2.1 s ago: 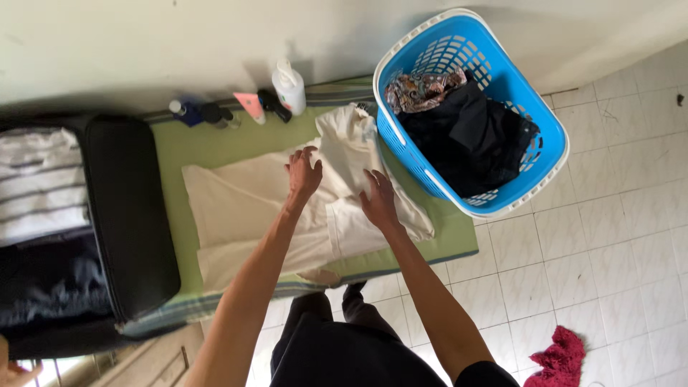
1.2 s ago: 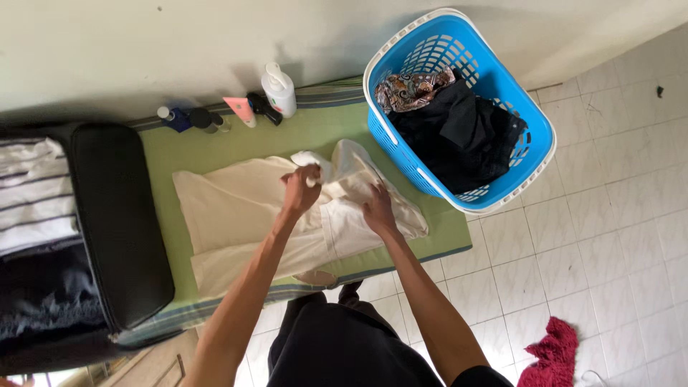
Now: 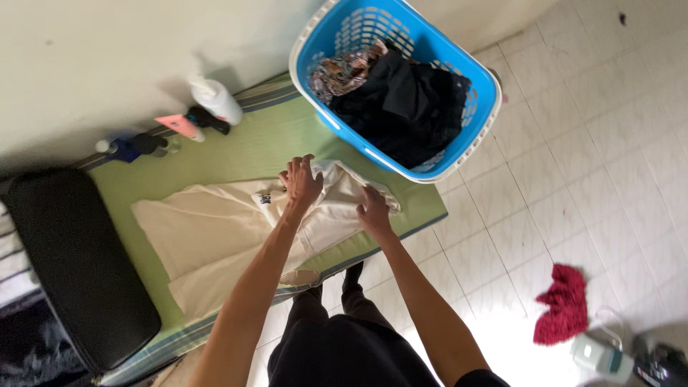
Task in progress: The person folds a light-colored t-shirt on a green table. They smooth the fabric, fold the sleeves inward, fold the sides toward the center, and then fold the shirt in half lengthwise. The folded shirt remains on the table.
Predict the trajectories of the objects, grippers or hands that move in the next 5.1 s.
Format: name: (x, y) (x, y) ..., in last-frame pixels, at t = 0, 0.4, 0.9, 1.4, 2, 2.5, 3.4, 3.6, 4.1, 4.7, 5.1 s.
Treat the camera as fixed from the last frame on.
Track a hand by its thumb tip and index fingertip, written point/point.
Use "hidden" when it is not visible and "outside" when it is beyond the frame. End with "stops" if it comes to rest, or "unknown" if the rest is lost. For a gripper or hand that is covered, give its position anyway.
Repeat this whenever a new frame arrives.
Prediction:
cream t-shirt: (269, 228) (261, 223) (261, 223) (264, 221) (285, 230) (288, 230) (288, 233) (282, 234) (271, 232) (264, 236) (262, 236)
left hand: (320, 174)/(312, 157) (325, 165)/(329, 159) (339, 179)/(333, 160) (339, 162)/(341, 148) (293, 207)/(276, 195) (337, 243)/(339, 235) (329, 256)/(328, 239) (296, 250)/(294, 235) (201, 238)/(196, 222) (190, 220)/(191, 203) (182, 213)/(183, 210)
right hand: (360, 205)/(365, 185) (347, 203)/(349, 179) (347, 195)/(349, 176) (356, 203)/(361, 183) (363, 219)/(361, 195) (348, 210)/(348, 220) (371, 203)/(372, 194) (368, 206)/(377, 187) (284, 229)/(279, 209) (274, 201)/(276, 195) (275, 200)/(278, 195)

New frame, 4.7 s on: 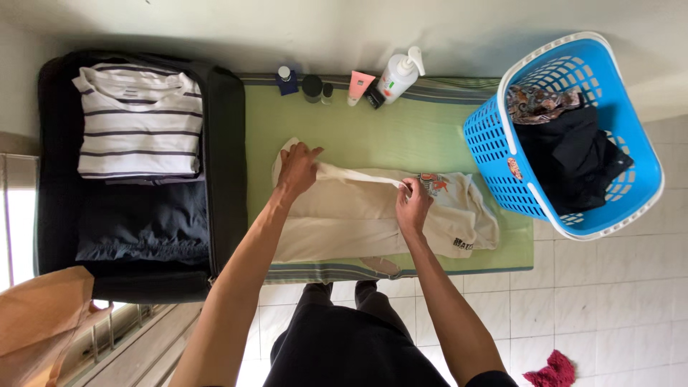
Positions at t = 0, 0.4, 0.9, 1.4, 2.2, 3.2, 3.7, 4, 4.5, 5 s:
cream t-shirt: (376, 213) (377, 213) (380, 215) (385, 219) (396, 223) (392, 224) (377, 217) (380, 213) stops
left hand: (312, 167)/(321, 153) (312, 158)/(315, 156) (289, 167)/(296, 160) (289, 196)/(295, 189) (286, 230)/(286, 221) (290, 219)/(283, 202) (276, 187)/(272, 186) (266, 166)/(265, 168) (259, 171)/(259, 160) (293, 225)/(297, 202)
right hand: (401, 185)/(405, 181) (404, 186)/(409, 182) (404, 191)/(407, 187) (412, 204)/(410, 200) (433, 236)/(427, 222) (410, 243)/(410, 221) (380, 236)/(374, 214) (383, 236)/(378, 214) (391, 236)/(387, 213) (387, 231)/(387, 215)

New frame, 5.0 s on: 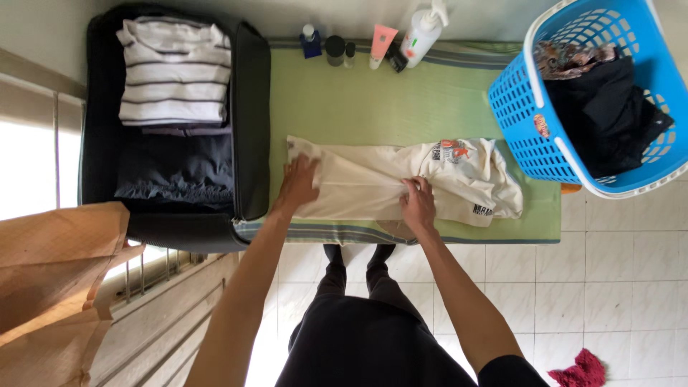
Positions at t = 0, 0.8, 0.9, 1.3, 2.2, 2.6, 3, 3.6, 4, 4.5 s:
cream t-shirt: (400, 181) (399, 182) (401, 181) (401, 179) (396, 184) (393, 182) (389, 181) (382, 184) (386, 183) (388, 185)
left hand: (312, 187)/(316, 166) (297, 188)/(300, 174) (307, 181)/(309, 165) (332, 169)/(323, 146) (303, 186)/(279, 183) (305, 181)/(297, 180) (285, 181)/(285, 168) (290, 184)/(290, 167) (362, 198)/(365, 187) (418, 204)/(410, 199)
right hand: (403, 198)/(403, 181) (414, 186)/(417, 181) (414, 186)/(419, 180) (413, 169)/(421, 145) (367, 213)/(372, 181) (375, 210)/(385, 179) (371, 210)/(379, 179) (412, 213)/(422, 189) (454, 202)/(473, 183) (465, 206)/(469, 202)

